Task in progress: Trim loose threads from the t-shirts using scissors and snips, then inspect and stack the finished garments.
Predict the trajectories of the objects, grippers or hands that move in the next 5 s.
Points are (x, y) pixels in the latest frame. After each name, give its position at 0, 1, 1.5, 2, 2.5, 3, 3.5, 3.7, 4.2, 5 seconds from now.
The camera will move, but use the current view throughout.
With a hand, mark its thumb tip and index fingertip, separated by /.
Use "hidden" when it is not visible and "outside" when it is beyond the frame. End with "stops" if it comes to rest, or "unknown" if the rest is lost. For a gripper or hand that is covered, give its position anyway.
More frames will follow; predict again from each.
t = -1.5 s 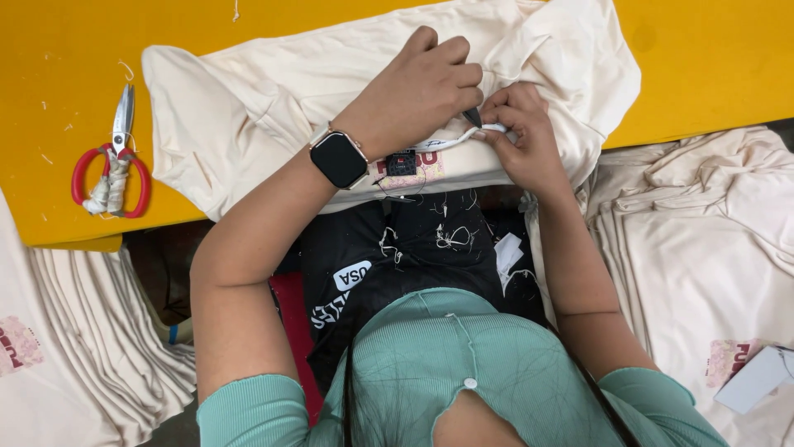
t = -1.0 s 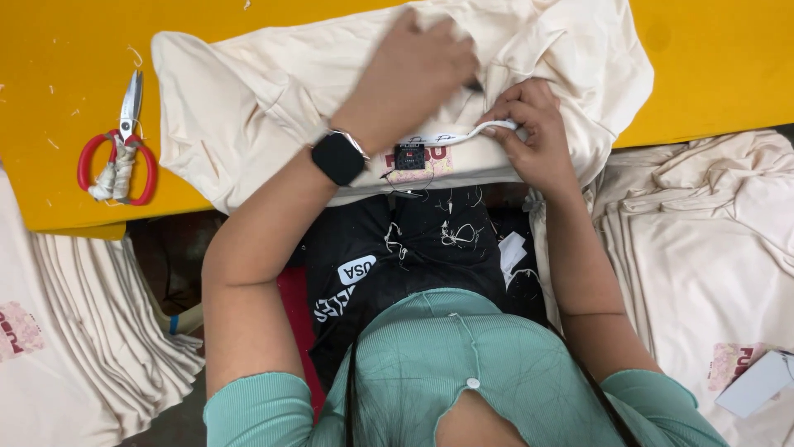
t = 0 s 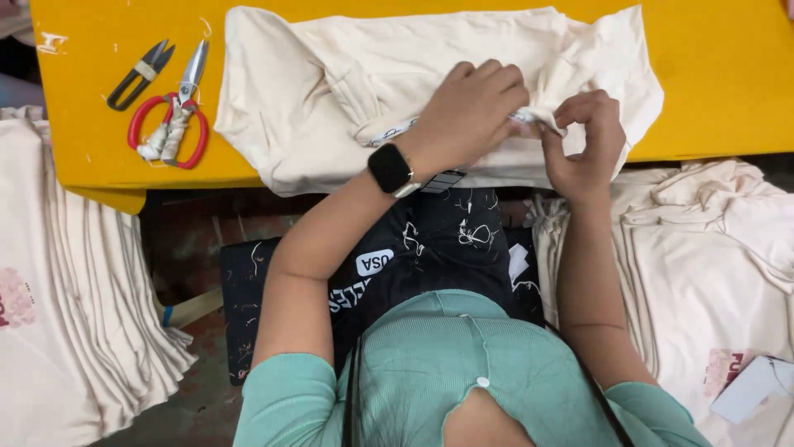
left hand: (520, 127)/(523, 99) (494, 35)/(471, 51) (508, 71)/(490, 86) (487, 100)/(476, 110) (484, 130)/(489, 124) (490, 132)/(494, 140) (480, 137)/(478, 139) (474, 142)/(465, 143) (462, 141)/(470, 139) (167, 66)/(134, 56)
right hand: (546, 114)/(561, 125) (529, 144)/(517, 113) (550, 128)/(570, 79) (517, 119)/(531, 97) (523, 115)/(543, 103) (518, 121)/(545, 114) (485, 140)/(502, 118) (484, 142)/(493, 133) (471, 148)/(491, 149) (481, 130)/(502, 127)

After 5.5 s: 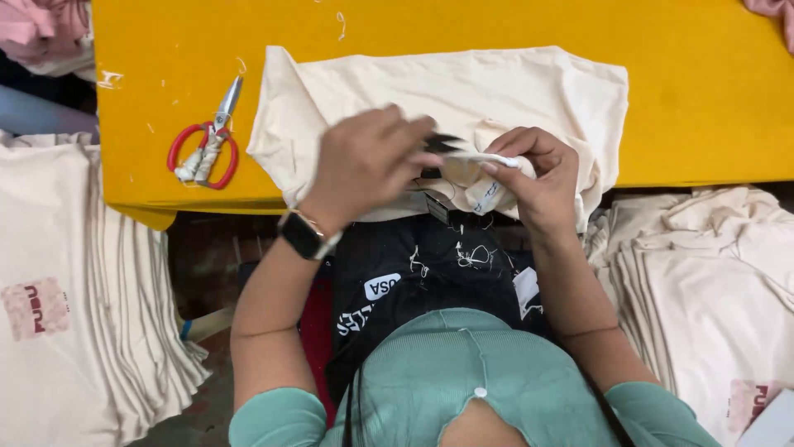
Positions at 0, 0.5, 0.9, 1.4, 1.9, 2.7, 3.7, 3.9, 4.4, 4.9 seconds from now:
cream FUBU t-shirt: (447, 124) (446, 119) (447, 129) (445, 142) (464, 139) (446, 152) (454, 153) (457, 147) (462, 183) (526, 127)
black thread snips: (432, 143) (480, 158) (378, 114) (406, 144) (377, 193) (291, 150) (294, 157) (308, 150) (361, 234) (243, 153)
left hand: (430, 151)/(429, 119) (479, 167)/(480, 137) (419, 147)/(396, 111) (439, 152)/(401, 149) (404, 178)/(370, 164) (341, 143)/(330, 140) (336, 140)/(335, 126) (354, 139)/(350, 127) (410, 205)/(406, 189) (363, 10)/(362, 7)
right hand: (482, 165)/(503, 159) (485, 170)/(506, 162) (535, 139)/(561, 135) (446, 177)/(441, 182) (406, 156)/(388, 148) (403, 181)/(435, 174) (491, 166)/(497, 152) (500, 114)/(509, 154) (534, 149)/(546, 134) outside

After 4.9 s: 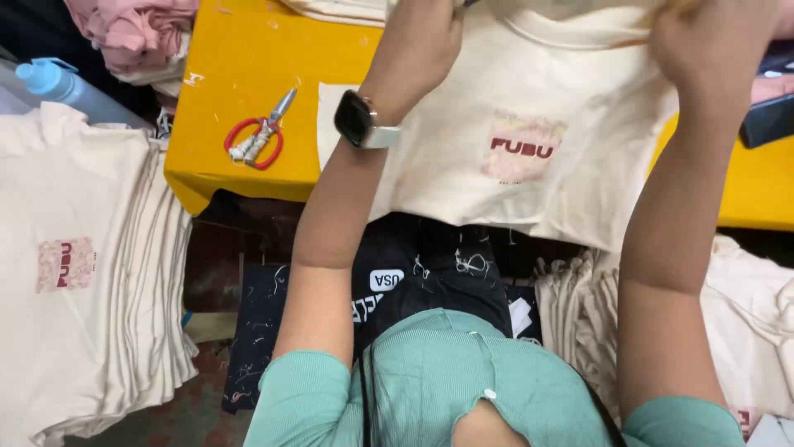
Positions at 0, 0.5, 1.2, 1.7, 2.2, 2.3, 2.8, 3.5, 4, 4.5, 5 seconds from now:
cream FUBU t-shirt: (521, 124) (478, 127) (468, 98) (472, 109) (510, 113) (506, 121) (511, 121) (506, 112) (512, 114) (509, 116) (510, 122)
black thread snips: (306, 121) (247, 97) (267, 85) stops
left hand: (413, 23)/(413, 20) (308, 62)/(296, 56) (341, 26)/(338, 20) (347, 45)/(337, 41) (461, 38)/(468, 17) (520, 60)/(532, 23) (466, 61)/(467, 65) (413, 152)/(420, 132) (402, 135)/(411, 111) (400, 139)/(399, 110) (438, 147)/(455, 121)
right hand: (674, 27)/outside (468, 43)/(479, 31) (449, 20)/outside (380, 84)/(411, 30) (476, 78)/(492, 49) (551, 72)/(571, 47) (511, 159)/(500, 161) (511, 141)/(525, 129) (544, 152)/(536, 133) (550, 157)/(538, 136) (578, 146)/(531, 121)

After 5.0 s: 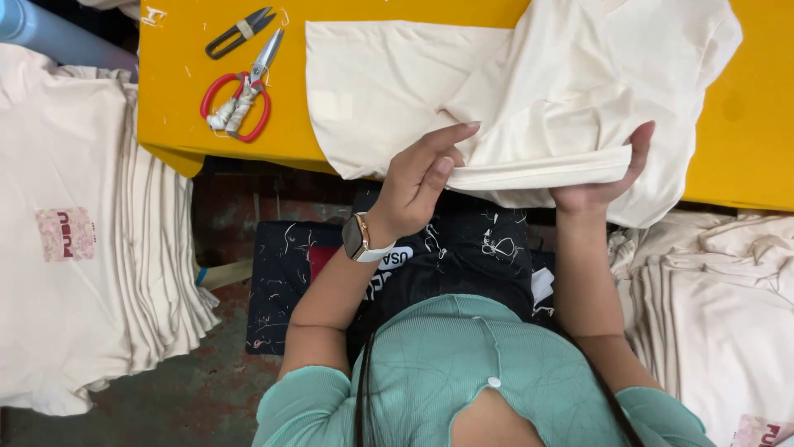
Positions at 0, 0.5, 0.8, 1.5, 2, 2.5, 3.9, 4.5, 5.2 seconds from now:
black thread snips: (241, 32) (241, 32) (241, 32) (241, 32) (241, 32) (241, 32) (447, 140) (456, 137) (435, 77)
left hand: (446, 159)/(472, 122) (449, 152)/(445, 123) (428, 135)/(428, 109) (450, 37)/(495, 57) (458, 137)/(459, 80) (493, 157)/(501, 117) (452, 149)/(442, 125) (459, 144)/(449, 119) (424, 78)/(441, 66)
right hand: (643, 132)/(584, 86) (645, 144)/(615, 141) (558, 157)/(539, 104) (642, 105)/(638, 105) (535, 128)/(557, 105) (542, 113)/(550, 116) (504, 113)/(502, 155) (503, 116)/(501, 158) (539, 65)/(534, 76)

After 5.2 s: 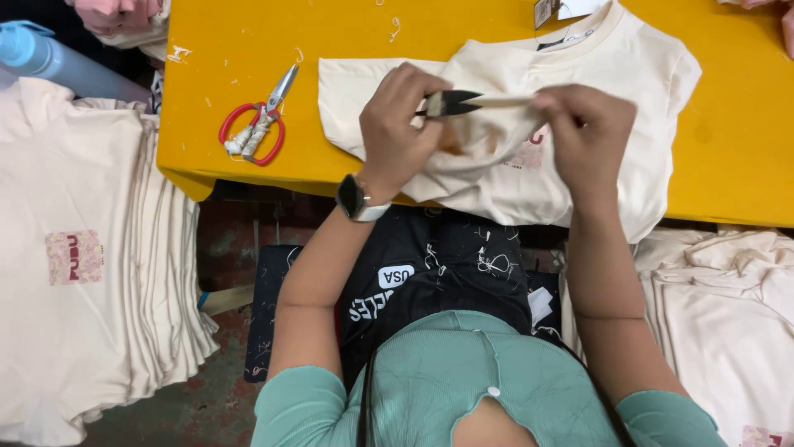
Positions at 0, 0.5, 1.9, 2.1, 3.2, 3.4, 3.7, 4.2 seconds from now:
cream FUBU t-shirt: (540, 130) (535, 110) (554, 119) (562, 121) (554, 125) stops
black thread snips: (444, 104) (253, 51) (241, 70) stops
red-handled scissors: (263, 119) (263, 119) (537, 47) (506, 38) (464, 201) (464, 202) (471, 203) (473, 203)
left hand: (433, 106)/(449, 95) (260, 65)/(256, 58) (532, 53)/(538, 36) (513, 51)/(501, 20) (445, 224)/(456, 187) (446, 223)/(456, 189) (453, 227)/(460, 196) (457, 229)/(464, 200)
right hand: (535, 95)/(530, 104) (674, 79)/(686, 42) (556, 215)/(563, 182) (555, 195)/(584, 144) (519, 178)/(572, 134) (518, 175)/(572, 131) (516, 173)/(567, 131) (517, 175)/(561, 133)

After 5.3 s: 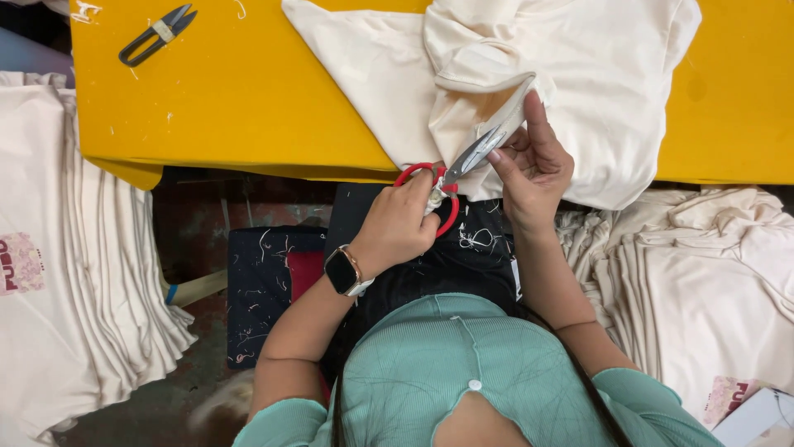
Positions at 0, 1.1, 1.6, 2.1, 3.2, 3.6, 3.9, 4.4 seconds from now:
red-handled scissors: (443, 185) (449, 185) (454, 183) (457, 182) (459, 178) (456, 183) (459, 175) (435, 154)
left hand: (425, 214)/(434, 181) (432, 216)/(442, 181) (438, 215)/(446, 180) (442, 214)/(449, 178) (447, 215)/(453, 177) (442, 217)/(449, 184) (448, 211)/(453, 174) (454, 181)/(444, 162)

